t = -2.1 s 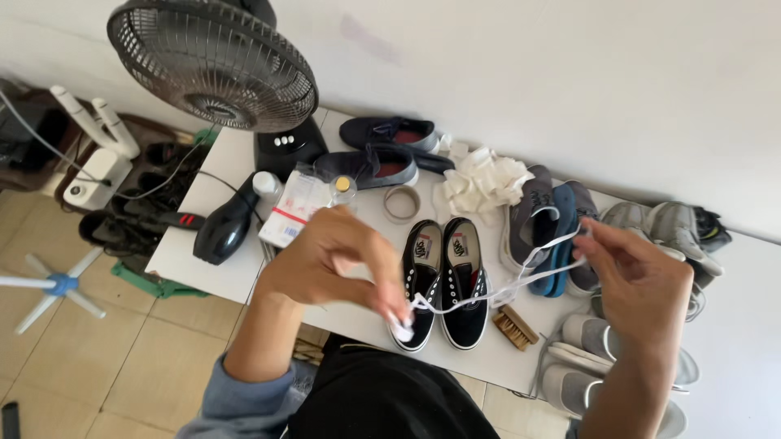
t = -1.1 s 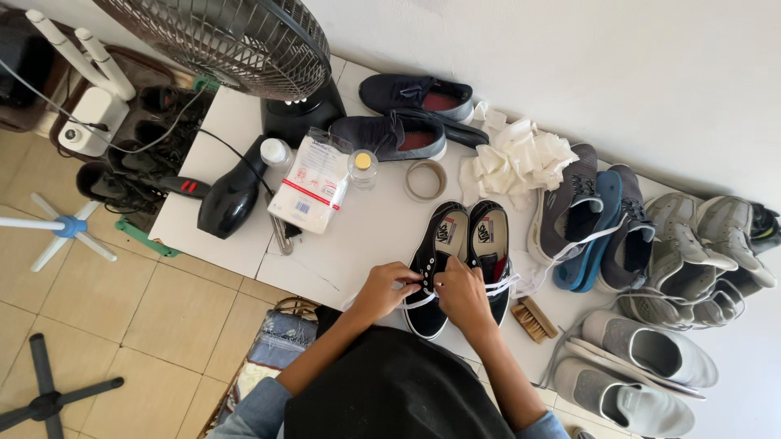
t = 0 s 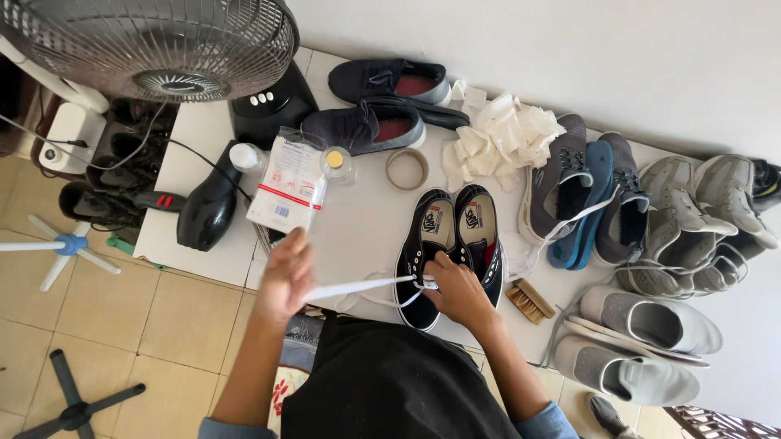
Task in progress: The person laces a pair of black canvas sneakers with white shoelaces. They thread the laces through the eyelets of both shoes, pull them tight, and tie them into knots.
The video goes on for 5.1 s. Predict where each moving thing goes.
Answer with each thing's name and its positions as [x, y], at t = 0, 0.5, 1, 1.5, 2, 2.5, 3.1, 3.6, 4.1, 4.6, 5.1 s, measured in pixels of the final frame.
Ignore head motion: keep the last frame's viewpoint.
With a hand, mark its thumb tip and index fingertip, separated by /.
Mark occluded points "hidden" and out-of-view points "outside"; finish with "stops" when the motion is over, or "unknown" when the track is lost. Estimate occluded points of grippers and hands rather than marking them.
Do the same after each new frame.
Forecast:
white shoelace: [372, 284] [413, 290] [412, 291] [416, 291] [414, 292] [413, 290] [417, 289] [457, 295] [428, 279] [428, 286] [430, 289]
left hand: [297, 263]/[303, 245] [401, 297]/[395, 295] [411, 288]/[407, 284] [411, 285]/[409, 281] [414, 285]/[405, 290] [405, 282]/[400, 294] [397, 281]/[394, 262] [421, 290]/[416, 294] [434, 287]/[439, 274] [424, 271]/[420, 276] [431, 276]/[430, 279]
right hand: [425, 294]/[431, 282] [431, 291]/[427, 272] [426, 282]/[420, 275] [428, 276]/[429, 277] [427, 283]/[423, 277] [429, 299]/[435, 293] [439, 291]/[432, 289] [538, 309]/[538, 306] [434, 277]/[431, 271] [456, 254]/[450, 274] [454, 271]/[448, 273]

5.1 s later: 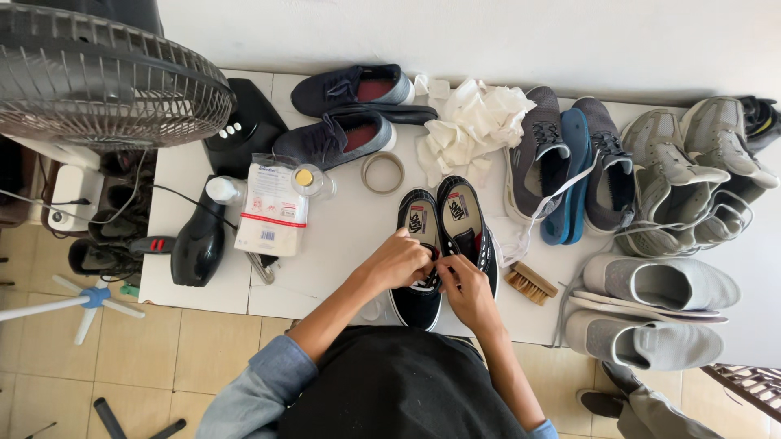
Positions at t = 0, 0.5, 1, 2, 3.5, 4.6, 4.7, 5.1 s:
white shoelace: [422, 287] [424, 288] [455, 289] [423, 289] [461, 358] [480, 383] [463, 396] [415, 293]
black canvas sneaker: [417, 259] [417, 258] [421, 258] [417, 263] outside stops
left hand: [423, 273]/[422, 277] [429, 279]/[422, 279] [417, 292]/[411, 286] [410, 282]/[400, 270] [487, 310]/[476, 306] [493, 363]/[486, 363] [501, 381]/[487, 376] [395, 310]/[395, 297]
right hand: [441, 265]/[436, 269] [432, 290]/[438, 281] [549, 293]/[538, 297] [432, 285]/[445, 286] [524, 284]/[563, 261] [579, 311]/[558, 294] [594, 326]/[570, 301] [430, 280]/[430, 275]

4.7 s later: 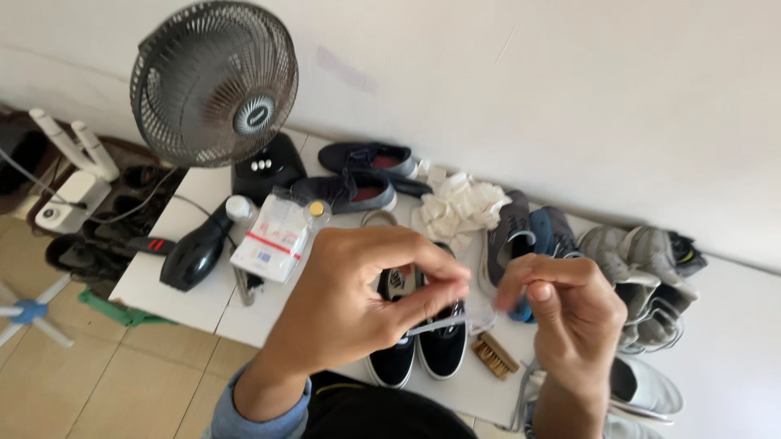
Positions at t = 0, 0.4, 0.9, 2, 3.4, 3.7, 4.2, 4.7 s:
white shoelace: [439, 324] [390, 336] [389, 340] [382, 340] [382, 333] [369, 352] [391, 349] [396, 341]
black canvas sneaker: [393, 341] [393, 341] [381, 304] [391, 319] stops
left hand: [470, 289]/[462, 283] [368, 349]/[371, 338] [383, 324]/[381, 318] [366, 337]/[364, 337] [379, 344]/[373, 327] [366, 336]/[368, 315] [365, 339]/[359, 346] [402, 351]/[404, 343]
right hand: [535, 288]/[521, 280] [406, 327]/[407, 323] [392, 329]/[396, 331] [413, 334]/[405, 336] [385, 345]/[388, 330] [378, 341]/[376, 342] [424, 391]/[420, 386] [401, 345]/[397, 341]

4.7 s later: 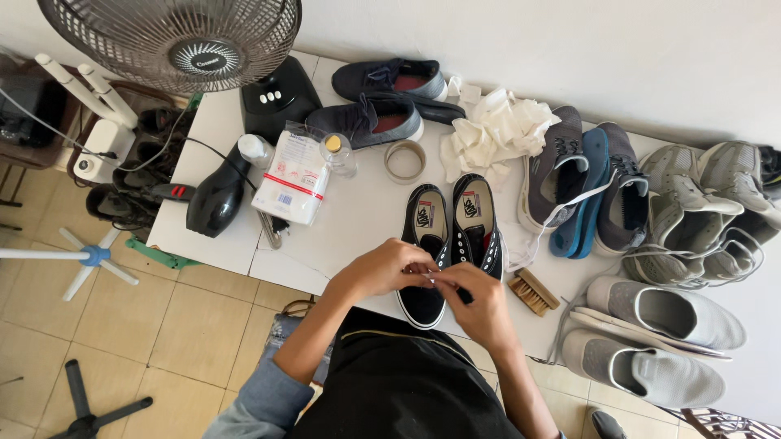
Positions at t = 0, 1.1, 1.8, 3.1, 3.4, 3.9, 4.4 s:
white shoelace: [427, 277] [426, 274] [429, 277] [426, 272] [428, 276] [466, 286] [449, 299]
left hand: [434, 286]/[436, 279] [435, 257]/[431, 258] [438, 267]/[435, 260] [412, 262]/[406, 263] [401, 275]/[397, 281] [403, 259]/[421, 293] [470, 205]/[474, 193]
right hand: [433, 282]/[428, 278] [458, 253]/[444, 246] [450, 266]/[453, 269] [442, 264]/[452, 265] [460, 286]/[462, 286] [512, 285]/[492, 274] [512, 233]/[516, 226]

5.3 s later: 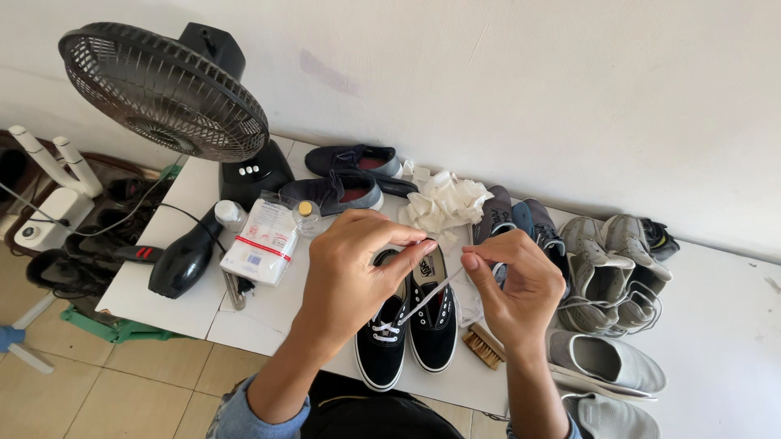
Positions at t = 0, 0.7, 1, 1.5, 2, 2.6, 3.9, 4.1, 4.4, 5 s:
white shoelace: [406, 317] [408, 307] [401, 309] [384, 320] [386, 332] [386, 332] [391, 341] stops
left hand: [425, 241]/[423, 235] [426, 239]/[421, 235] [423, 231]/[417, 225] [345, 236]/[333, 232] [377, 346]/[379, 337] [379, 315]/[383, 308] [407, 331]/[397, 323] [383, 321]/[372, 318] [372, 333]/[365, 334] [373, 329]/[367, 333]
right hand: [462, 248]/[465, 251] [473, 249]/[468, 250] [476, 244]/[472, 248] [462, 258]/[467, 262] [391, 337]/[394, 329] [389, 335]/[396, 328] [406, 350]/[411, 355] [419, 340]/[410, 329] [406, 333]/[413, 336] [402, 330]/[409, 335]

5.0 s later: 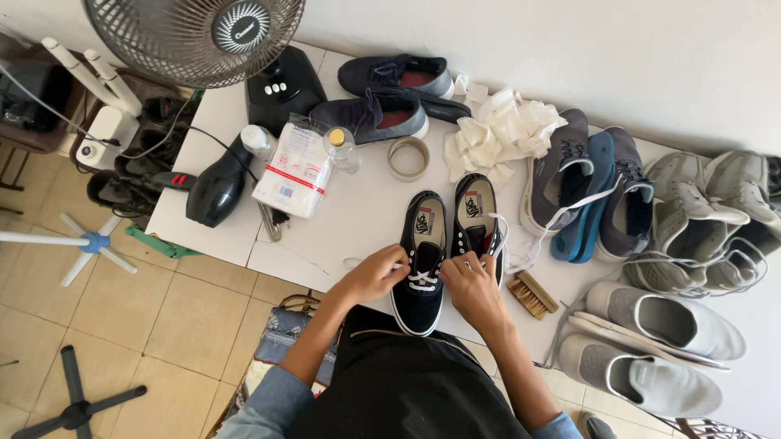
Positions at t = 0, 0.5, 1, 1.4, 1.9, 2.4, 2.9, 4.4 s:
white shoelace: [423, 280] [421, 277] [436, 299] [436, 308] [432, 312] [433, 311] [418, 288] [419, 280]
left hand: [410, 268]/[404, 271] [344, 290]/[349, 298] [452, 226]/[444, 240] [467, 222]/[466, 205] [476, 228]/[471, 212] [483, 236]/[478, 223] [384, 276]/[386, 267] [411, 266]/[409, 249]
right hand: [441, 271]/[448, 277] [481, 302]/[469, 294] [559, 273]/[507, 257] [516, 224]/[538, 214] [536, 215]/[534, 209] [549, 220]/[544, 215] [486, 270]/[482, 261] [438, 280]/[438, 273]

